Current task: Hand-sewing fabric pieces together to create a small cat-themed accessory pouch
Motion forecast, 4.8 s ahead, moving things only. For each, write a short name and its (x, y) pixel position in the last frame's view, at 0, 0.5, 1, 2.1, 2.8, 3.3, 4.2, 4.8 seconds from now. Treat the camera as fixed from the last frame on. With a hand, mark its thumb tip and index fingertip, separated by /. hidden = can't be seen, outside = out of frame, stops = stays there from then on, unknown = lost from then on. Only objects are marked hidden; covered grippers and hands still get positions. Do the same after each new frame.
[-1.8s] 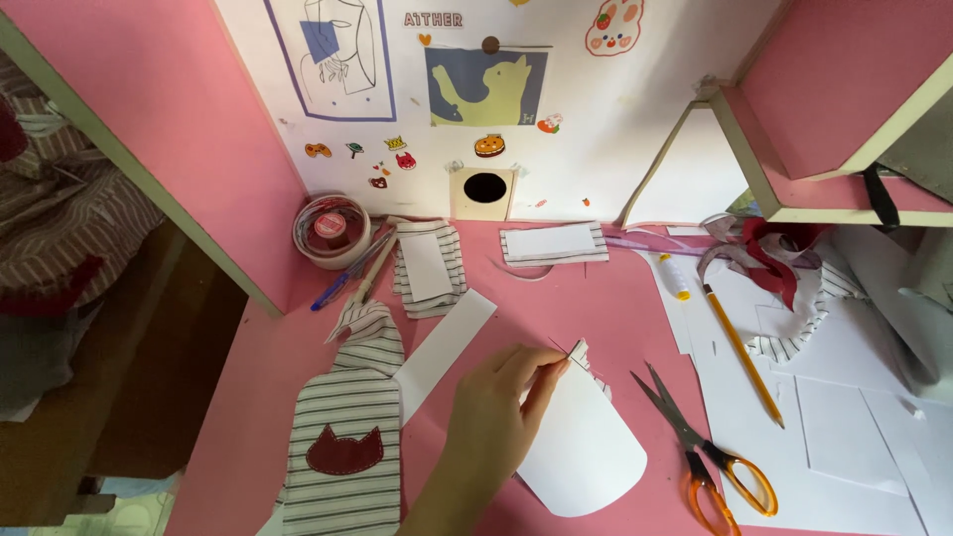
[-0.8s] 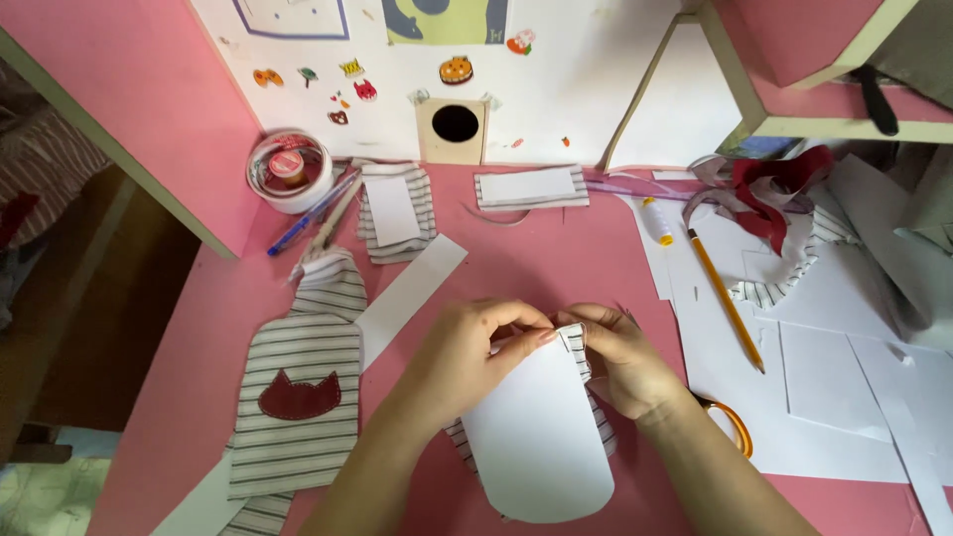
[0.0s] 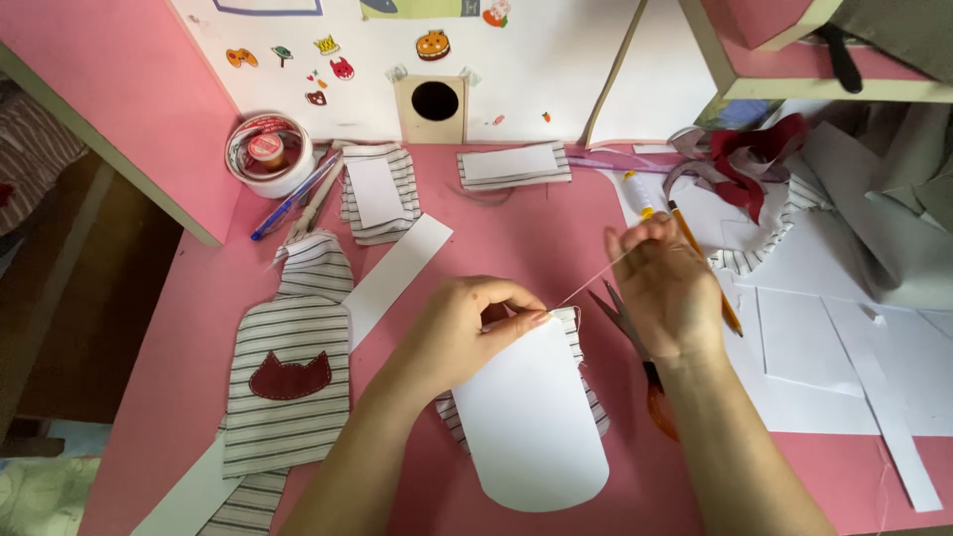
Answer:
striped fabric piece with rounded white paper template: (529, 412) (523, 405) (521, 399) (630, 230) (649, 259) (619, 283) (613, 308) (633, 317)
left hand: (541, 317)/(544, 309) (535, 313)/(537, 306) (521, 307)/(519, 303) (614, 138)/(465, 214) (625, 144)/(581, 197) unknown
right hand: (663, 225)/(657, 222) (615, 241)/(605, 237) (543, 305)/(545, 314) (803, 68)/(791, 87) (781, 117)/(749, 120) (701, 173)/(686, 189) (656, 195)/(720, 260) (671, 208)/(664, 212)

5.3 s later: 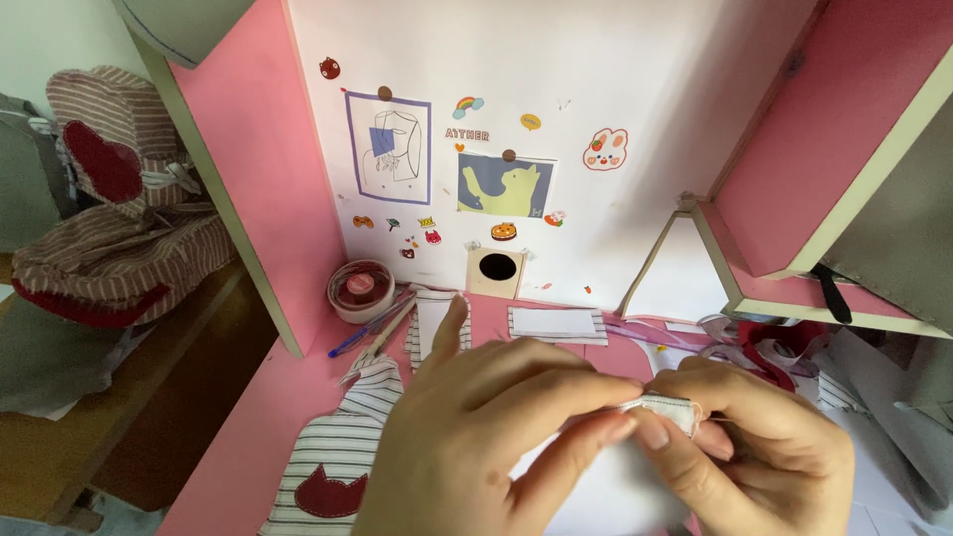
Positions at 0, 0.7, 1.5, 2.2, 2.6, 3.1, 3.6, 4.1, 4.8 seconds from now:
striped fabric piece with rounded white paper template: (618, 491) (597, 509) (606, 490) (606, 502) (609, 492) outside outside outside outside
left hand: (618, 401)/(624, 388) (610, 428)/(615, 425) (611, 412)/(604, 403) (608, 406)/(594, 413) (629, 401)/(628, 398) outside (470, 448)/(468, 437) (552, 453)/(556, 453) (546, 444)/(553, 449)
right hand: (631, 417)/(630, 406) (913, 351)/(913, 395) (652, 439)/(777, 463) (646, 431)/(766, 457) (654, 433)/(779, 471) outside (563, 461)/(585, 469) (562, 455)/(581, 457) (570, 460)/(613, 470)

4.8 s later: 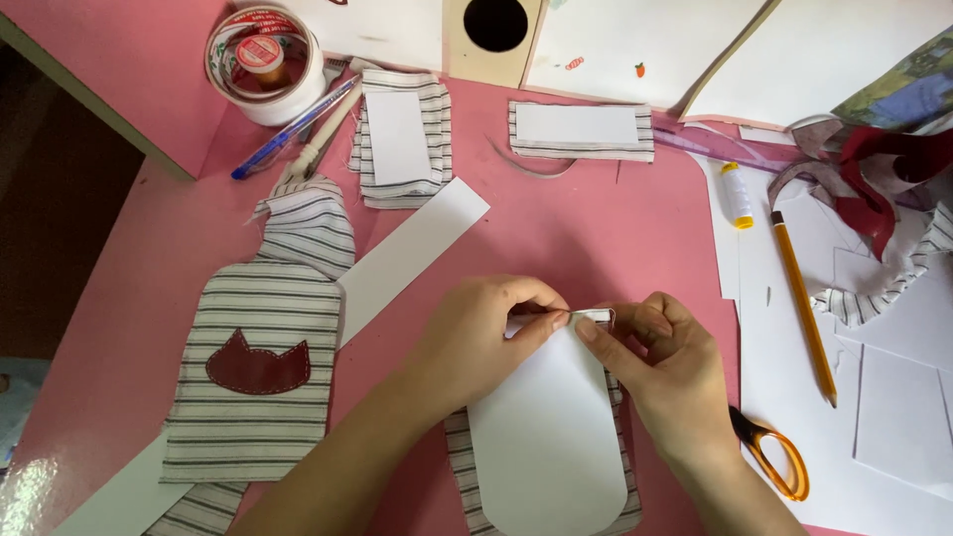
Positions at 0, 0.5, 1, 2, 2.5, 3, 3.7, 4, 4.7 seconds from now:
striped fabric piece with rounded white paper template: (546, 432) (555, 432) (597, 443) (626, 411) (629, 408) (626, 414) (548, 425) (545, 438) (567, 422)
left hand: (558, 318)/(566, 322) (580, 345)/(582, 342) (607, 388)/(597, 396) (558, 386)/(576, 432) (569, 377)/(587, 429) (570, 373)/(586, 431) (567, 349)/(559, 364) (571, 351)/(572, 355) (574, 349)/(571, 350)
right hand: (588, 332)/(649, 350) (630, 360)/(647, 348) (713, 359)/(710, 295) (678, 455)/(673, 439) (660, 439)/(661, 442) (672, 433)/(655, 436) (680, 346)/(675, 343) (709, 322)/(704, 354) (598, 387)/(679, 394)

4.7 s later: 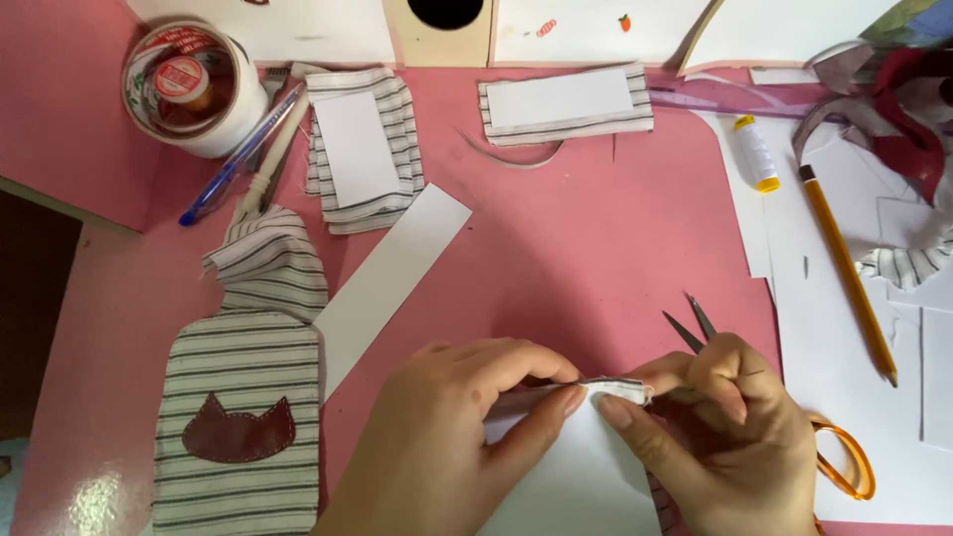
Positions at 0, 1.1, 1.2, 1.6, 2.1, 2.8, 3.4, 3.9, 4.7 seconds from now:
striped fabric piece with rounded white paper template: (581, 476) (598, 465) (599, 465) (582, 468) (613, 480) (649, 440) (638, 472) (541, 491) (544, 512)
sewing needle with white thread: hidden (777, 407) hidden hidden hidden (684, 440) hidden hidden hidden
left hand: (577, 396)/(574, 395) (590, 380)/(585, 382) (587, 376)/(583, 387) (573, 376)/(577, 387) (599, 410)/(604, 428) (582, 407)/(616, 450) (607, 417)/(607, 445) (548, 379)/(560, 391) (547, 385)/(558, 393)
right hand: (614, 417)/(713, 420) (628, 401)/(721, 423) (629, 398)/(721, 421) (619, 411)/(716, 421) (809, 352)/(779, 358) (714, 420)/(685, 419) (668, 417)/(648, 422) (629, 370)/(584, 359) (616, 367)/(578, 362)

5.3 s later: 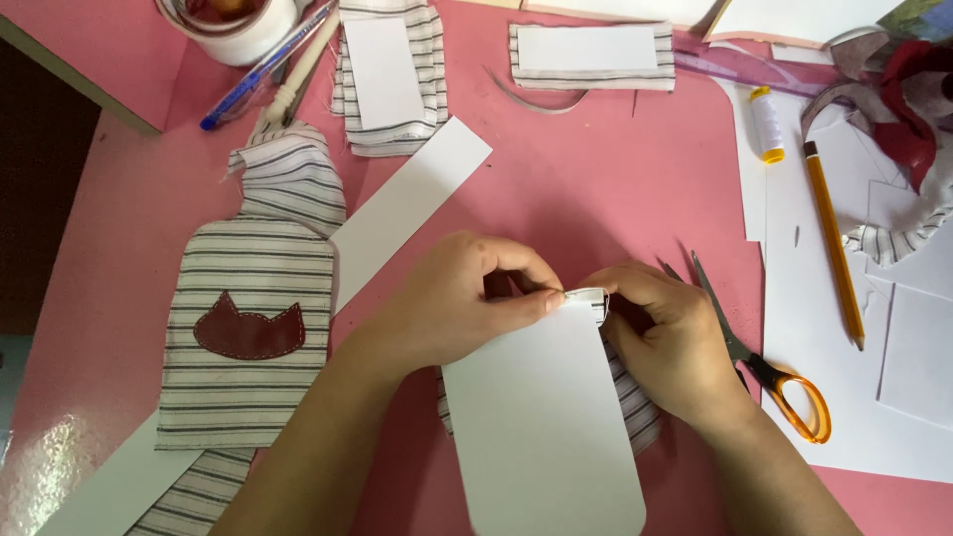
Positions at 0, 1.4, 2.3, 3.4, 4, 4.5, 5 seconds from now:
striped fabric piece with rounded white paper template: (542, 417) (566, 440) (562, 458) (596, 337) (561, 431) (544, 407) (546, 408)
left hand: (557, 301)/(563, 312) (572, 303)/(569, 289) (587, 338)/(582, 314) (587, 285)/(493, 224) (522, 464)/(474, 350) outside/(544, 508) (548, 440)/(519, 439)
right hand: (617, 321)/(577, 295) (647, 275)/(649, 237) (824, 334)/(821, 335) (716, 237)/(704, 251) (639, 308)/(643, 305) (601, 282)/(632, 324) (599, 287)/(620, 308)

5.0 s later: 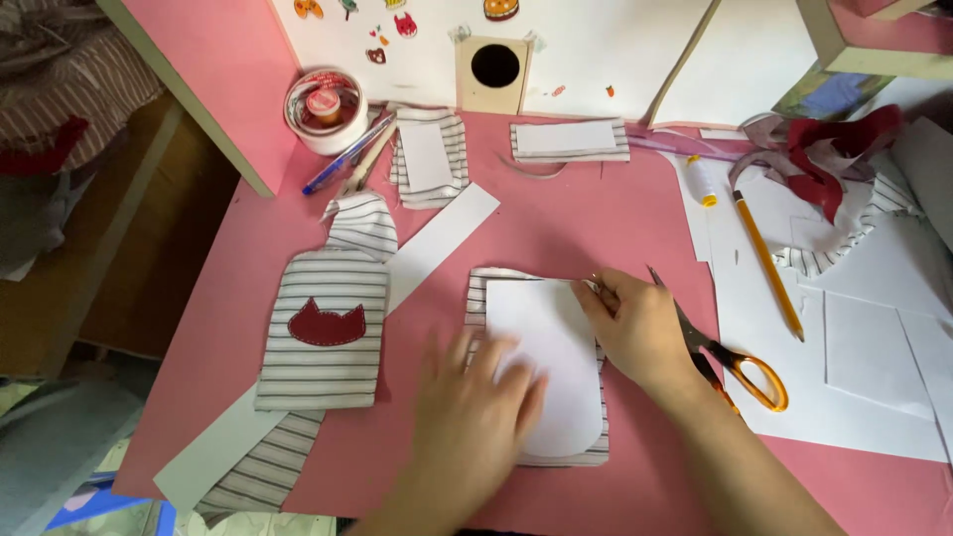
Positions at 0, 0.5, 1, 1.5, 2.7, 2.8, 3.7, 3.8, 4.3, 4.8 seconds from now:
striped fabric piece with rounded white paper template: (542, 368) (535, 367) (544, 360) (538, 353) (543, 347) (546, 346) (539, 331) (537, 333) stops
sewing needle with white thread: hidden hidden hidden hidden hidden hidden hidden hidden (613, 261) (582, 289)
left hand: (540, 372)/(521, 377) (549, 297)/(551, 270) (556, 257)/(537, 267) (555, 264)/(551, 274) (559, 260)/(566, 262) (562, 257)/(569, 256) (560, 261)/(562, 262) stops
right hand: (578, 287)/(596, 303) (578, 288)/(580, 293) (577, 284)/(576, 289) (573, 278)/(571, 284) (580, 275)/(575, 281) (580, 274)/(577, 283) (650, 269)/(662, 273) (620, 284)/(622, 284) (623, 284)/(609, 264) (591, 303)/(594, 312)

